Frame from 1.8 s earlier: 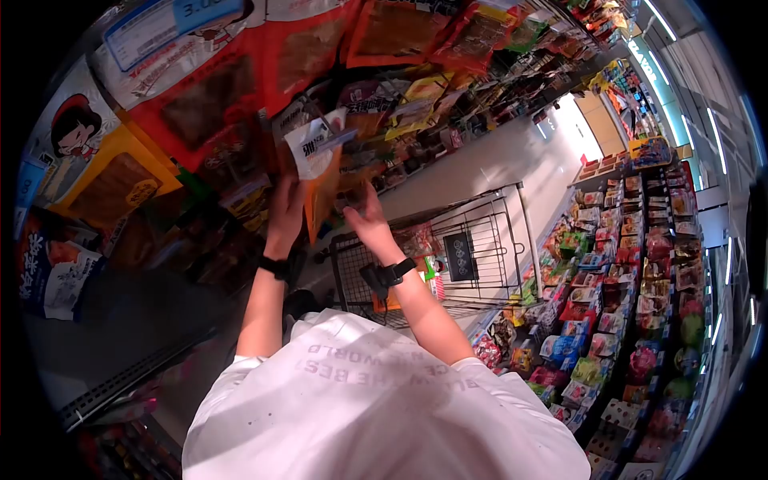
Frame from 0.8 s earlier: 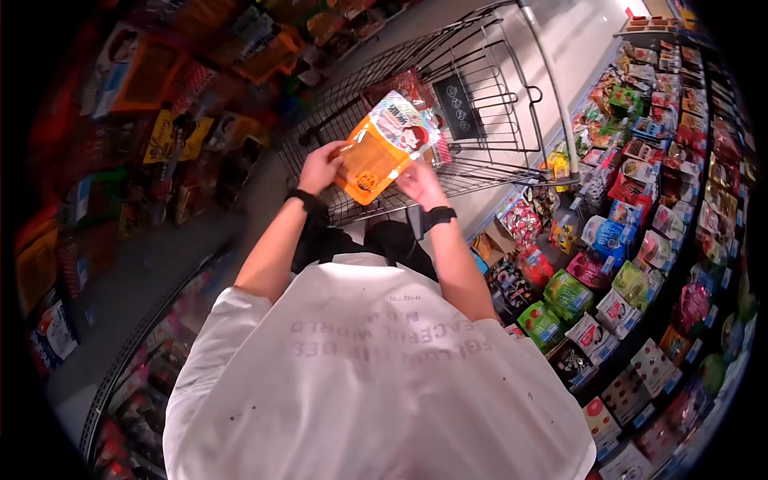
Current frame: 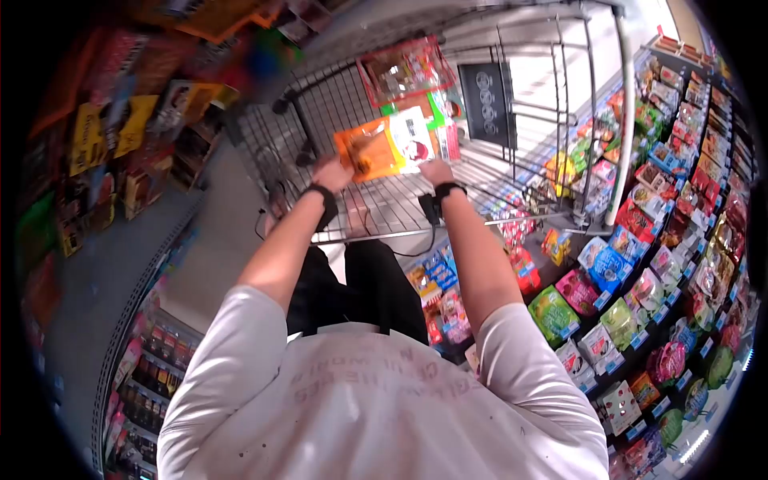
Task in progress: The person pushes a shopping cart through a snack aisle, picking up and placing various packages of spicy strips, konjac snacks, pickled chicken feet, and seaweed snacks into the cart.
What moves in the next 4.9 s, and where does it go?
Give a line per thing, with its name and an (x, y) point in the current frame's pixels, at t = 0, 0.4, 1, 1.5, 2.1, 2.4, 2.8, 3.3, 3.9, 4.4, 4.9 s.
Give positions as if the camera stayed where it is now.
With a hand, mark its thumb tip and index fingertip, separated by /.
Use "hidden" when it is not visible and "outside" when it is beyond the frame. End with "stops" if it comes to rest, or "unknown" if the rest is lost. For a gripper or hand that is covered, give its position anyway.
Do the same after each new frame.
purple spicy strip pack: hidden hidden hidden hidden (409, 158) (399, 168) (380, 142) (381, 136) (390, 137) stops
left hand: (349, 163)/(340, 152) (195, 194)/(179, 162) unknown
right hand: (418, 161)/(426, 161) (372, 183)/(367, 183) (120, 157)/(116, 153) (64, 147)/outside (442, 212)/(430, 178) (410, 193)/(407, 189) (398, 156)/(397, 155) (399, 154)/(396, 162) (308, 143)/(299, 133) (310, 137)/(292, 121) (373, 142)/(346, 121)

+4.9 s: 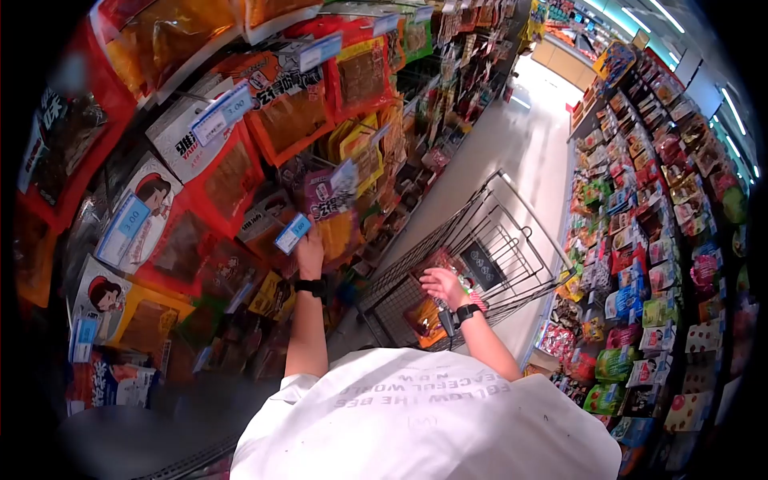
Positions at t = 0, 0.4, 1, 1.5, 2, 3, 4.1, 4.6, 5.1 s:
purple spicy strip pack: (335, 214) (400, 290) (434, 314) (431, 311) (444, 300) stops
yellow dried tofu snack pack: (364, 156) (364, 156) (364, 156) (364, 156) (364, 156) (368, 169) (457, 287) (440, 269) (436, 266)
left hand: (315, 218)/(313, 221) (380, 272)/(382, 274) (410, 320)/(403, 323) (422, 321)/(416, 323) (368, 269)/(368, 266) (358, 152)/(347, 145) (436, 290)/(429, 287) (424, 277)/(419, 271) (423, 256)/(426, 257)
right hand: (435, 268)/(426, 268) (434, 297)/(426, 294) (447, 306)/(447, 306) (441, 309)/(442, 320) (460, 305)/(455, 309) (491, 297)/(485, 297) (464, 295)/(461, 294) (439, 279)/(438, 284) (437, 320)/(433, 325)

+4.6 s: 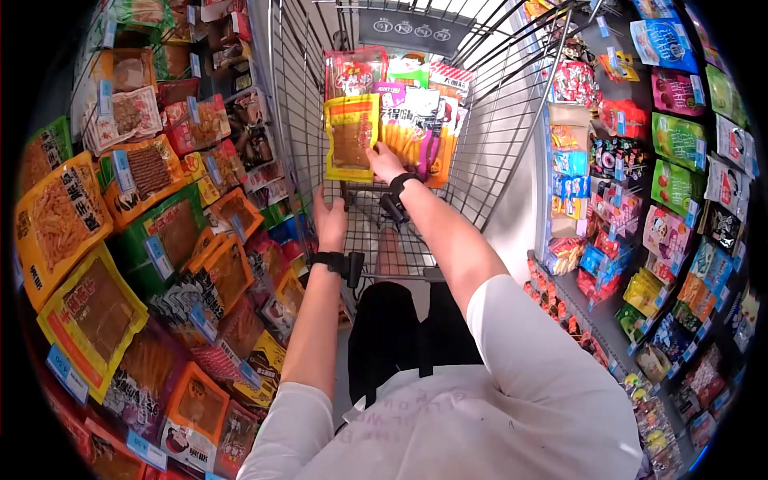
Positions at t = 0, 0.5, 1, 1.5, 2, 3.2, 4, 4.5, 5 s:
yellow dried tofu snack pack: (352, 138) (333, 158) (333, 158) (333, 158) (333, 158) (333, 158) (333, 158) (333, 158) hidden
yellow dried tofu snack pack: (92, 318) (92, 318) (92, 318) (92, 318) (94, 319) (193, 297) (409, 203) (335, 136) (328, 142)
left hand: (341, 195)/(327, 184) (298, 248)/(304, 234) (128, 305)/(122, 283) (130, 374)/(126, 359) (123, 377)/(118, 357) (141, 412)/(140, 378) (323, 293)/(307, 269) (319, 296)/(302, 271) (175, 280)/(166, 261)
right hand: (366, 149)/(370, 149) (414, 244)/(416, 253) (444, 239)/(446, 244) (446, 233)/(447, 234) (463, 246)/(463, 245) (364, 310)/(331, 275) (416, 217)/(413, 209) (345, 173)/(355, 166) (462, 246)/(456, 246)

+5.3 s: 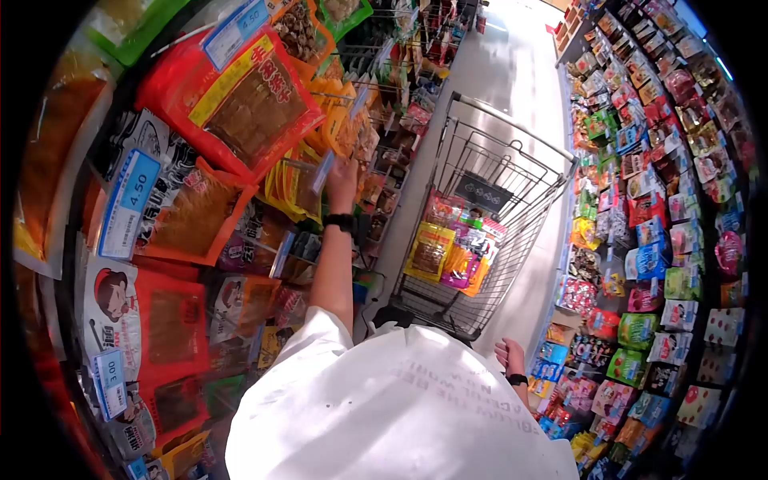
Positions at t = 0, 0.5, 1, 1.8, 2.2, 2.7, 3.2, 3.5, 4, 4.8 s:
yellow-orange konjac snack pack: (358, 132) (363, 143) (472, 251) (499, 264) (481, 278) (451, 291) (450, 301) (458, 296) stops
yellow-orange konjac snack pack: hidden hidden hidden (335, 133) (335, 133) (335, 133) (335, 133) (335, 133) (335, 133) (404, 155)
left hand: (353, 156)/(344, 152) (354, 142)/(352, 151) (443, 220)/(456, 219) (477, 261)/(482, 258) (475, 273)/(474, 272) (453, 282)/(446, 278) (450, 296)/(436, 288) (454, 276)/(446, 272) (337, 195)/(332, 189) (376, 149)/(380, 149)
right hand: (506, 337)/(502, 336) (529, 295)/(521, 291) (507, 250)/(499, 244) (518, 266)/(514, 264) (501, 271)/(497, 268) (488, 308)/(488, 305) (485, 309)/(486, 307) (483, 313)/(483, 309) (504, 301)/(500, 304) (498, 294)/(498, 296)

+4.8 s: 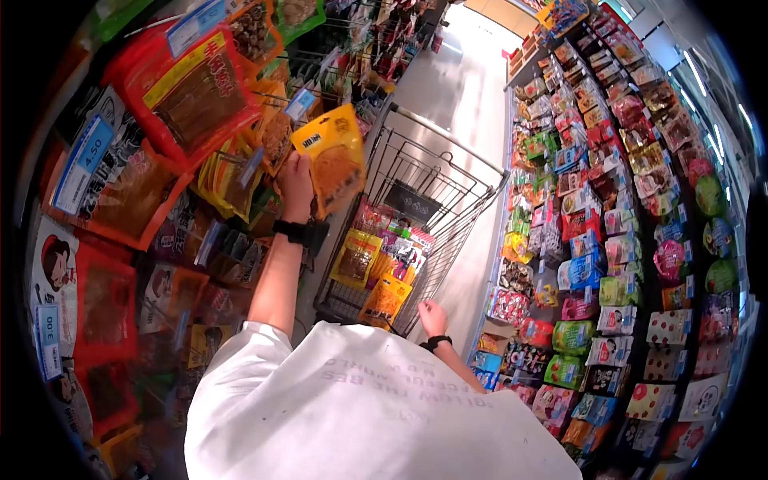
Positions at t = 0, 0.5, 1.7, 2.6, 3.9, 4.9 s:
metal shopping cart: (402, 228) (402, 228) (402, 228) (406, 228) (434, 164) (423, 131)
yellow-orange konjac snack pack: (332, 158) (413, 241) (388, 299) (418, 213) stops
left hand: (306, 150)/(310, 151) (382, 209)/(395, 212) (388, 301)/(380, 296) (300, 217)/(294, 207) (337, 185)/(328, 176) (286, 93)/(260, 93)
right hand: (423, 299)/(424, 303) (456, 248)/(443, 240) (404, 303)/(405, 303) (411, 302)/(410, 304) (435, 251)/(430, 248) (429, 207)/(429, 213)

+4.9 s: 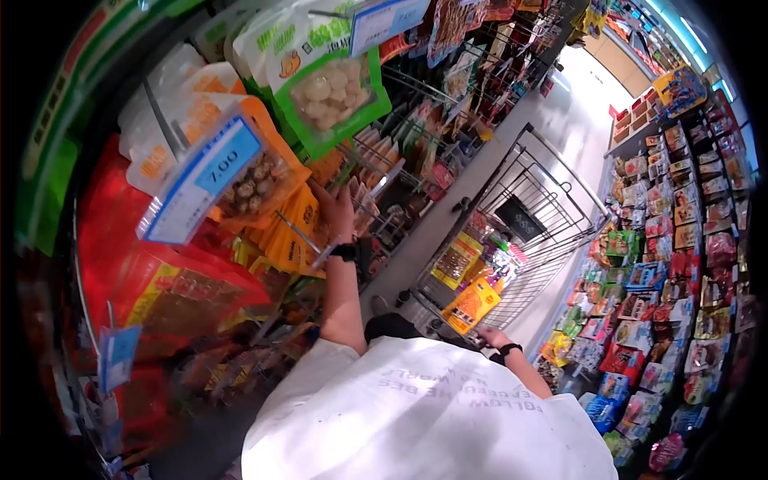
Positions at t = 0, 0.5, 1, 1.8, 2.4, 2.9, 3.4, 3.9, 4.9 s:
metal shopping cart: (504, 246) (517, 245) (518, 253) stops
green konjac snack pack: (336, 168) (332, 151) (348, 153) (422, 206) (536, 271) (508, 296) (462, 291) (457, 298) (457, 298)
left hand: (342, 183)/(310, 172) (324, 159)/(294, 159) (328, 154)/(329, 160) (391, 200)/(383, 184) (500, 280)/(502, 277) (477, 302)/(475, 298) (420, 297)/(421, 298) (402, 277)/(403, 278) (332, 162)/(301, 160)
right hand: (477, 329)/(476, 331) (505, 324)/(500, 324) (530, 324)/(526, 325) (449, 246)/(464, 214) (546, 281)/(547, 273) (512, 304)/(514, 295) (465, 299)/(466, 292) (466, 304)/(469, 309) (434, 210)/(426, 207)

